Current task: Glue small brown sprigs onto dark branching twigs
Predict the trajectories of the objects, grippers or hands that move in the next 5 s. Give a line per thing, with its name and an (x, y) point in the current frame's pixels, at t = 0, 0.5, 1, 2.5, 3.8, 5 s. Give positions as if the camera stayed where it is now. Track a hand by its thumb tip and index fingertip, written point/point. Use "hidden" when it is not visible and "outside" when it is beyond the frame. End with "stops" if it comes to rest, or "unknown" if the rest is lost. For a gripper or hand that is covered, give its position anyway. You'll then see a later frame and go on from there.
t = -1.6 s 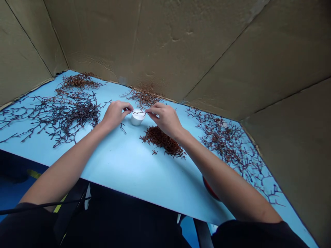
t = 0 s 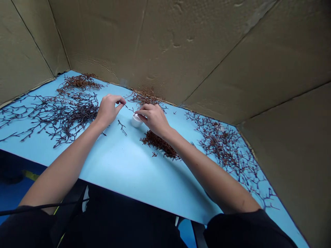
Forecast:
dark branching twig: (131, 110) (131, 110) (134, 113) (180, 147) (174, 152) (175, 149)
left hand: (123, 104)/(126, 105) (124, 104)/(128, 105) (128, 106)/(131, 107) (165, 149)/(161, 153) (164, 153)/(166, 155) (163, 143)/(164, 147)
right hand: (138, 114)/(134, 115) (138, 115)/(135, 116) (142, 116)/(138, 118) (179, 150)/(179, 150) (173, 155)/(177, 159) (178, 152)/(175, 156)

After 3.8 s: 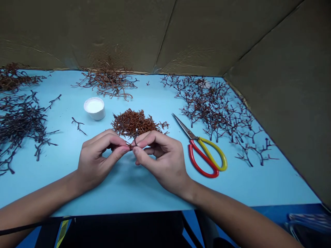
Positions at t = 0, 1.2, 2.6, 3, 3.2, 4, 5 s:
small brown sprig: (130, 147) (123, 138) (124, 139) (123, 139) (123, 139) (124, 140) (126, 142)
left hand: (126, 145)/(126, 149) (119, 133)/(121, 139) (120, 135)/(123, 140) (121, 135)/(123, 141) (120, 135)/(122, 141) (121, 136)/(124, 141) (126, 139)/(128, 144)
right hand: (131, 148)/(139, 150) (139, 140)/(138, 146) (139, 142)/(138, 146) (138, 142)/(138, 146) (138, 142)/(138, 147) (137, 144)/(137, 150) (139, 143)/(137, 148)

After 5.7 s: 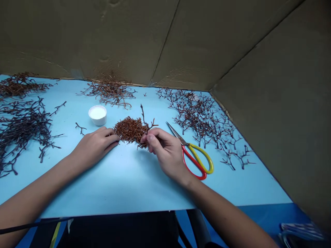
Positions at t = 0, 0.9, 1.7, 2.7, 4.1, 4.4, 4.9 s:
dark branching twig: (146, 127) (140, 142) (131, 147) (129, 146) (134, 151) (133, 151) (132, 146)
small brown sprig: hidden (119, 133) (120, 135) (121, 138) (126, 144) (126, 145) (123, 141)
left hand: (117, 141)/(119, 140) (119, 131)/(119, 134) (120, 133)/(120, 137) (121, 136)/(120, 138) (124, 144)/(125, 146) (124, 145)/(125, 146) (121, 141)/(123, 143)
right hand: (147, 133)/(144, 141) (138, 141)/(141, 143) (130, 147)/(132, 153) (128, 147)/(132, 154) (132, 152)/(140, 161) (131, 151)/(140, 160) (130, 144)/(133, 151)

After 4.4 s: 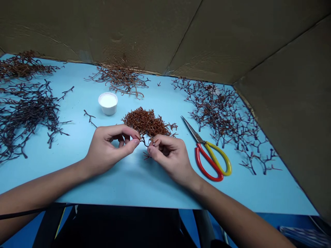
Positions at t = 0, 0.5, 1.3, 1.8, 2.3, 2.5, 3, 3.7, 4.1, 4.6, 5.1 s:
dark branching twig: (148, 146) (147, 141) (147, 143) (153, 139) (150, 143) (150, 142) (150, 143) (148, 146) (147, 147) (161, 130) (156, 135)
left hand: (138, 139)/(139, 140) (135, 135)/(136, 137) (136, 136)/(137, 138) (139, 138)/(140, 140) (139, 142)/(140, 146) (139, 142)/(141, 146) (140, 144)/(144, 147) (141, 147)/(146, 150) (142, 147)/(144, 151) (127, 126)/(129, 122) (118, 129)/(117, 130)
right hand: (146, 146)/(154, 156) (146, 139)/(147, 147) (145, 141)/(146, 149) (153, 138)/(154, 144) (150, 141)/(149, 144) (149, 142)/(149, 144) (150, 143)/(148, 145) (149, 150)/(147, 150) (149, 151)/(147, 150) (158, 128)/(160, 136) (153, 138)/(151, 132)

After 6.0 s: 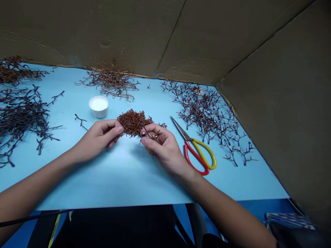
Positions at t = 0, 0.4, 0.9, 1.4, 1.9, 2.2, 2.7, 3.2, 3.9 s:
dark branching twig: (148, 136) (148, 140) (143, 148) (140, 151) (139, 152) (140, 151) (163, 129) hidden hidden
small brown sprig: (123, 131) (127, 137) (133, 146) (131, 150) (132, 151) (132, 149) hidden hidden hidden
left hand: (125, 127)/(117, 138) (131, 133)/(121, 145) (137, 141)/(127, 155) (136, 144)/(126, 157) (137, 141)/(128, 155) (135, 141)/(128, 154) (130, 132)/(121, 144) (125, 126)/(116, 138) (124, 122)/(121, 131)
right hand: (138, 138)/(143, 133) (142, 138)/(147, 134) (135, 150)/(140, 150) (133, 153)/(136, 152) (133, 152)/(134, 153) (132, 150)/(132, 150) (157, 131)/(157, 123) (228, 114)/(237, 106) (120, 138)/(120, 132)

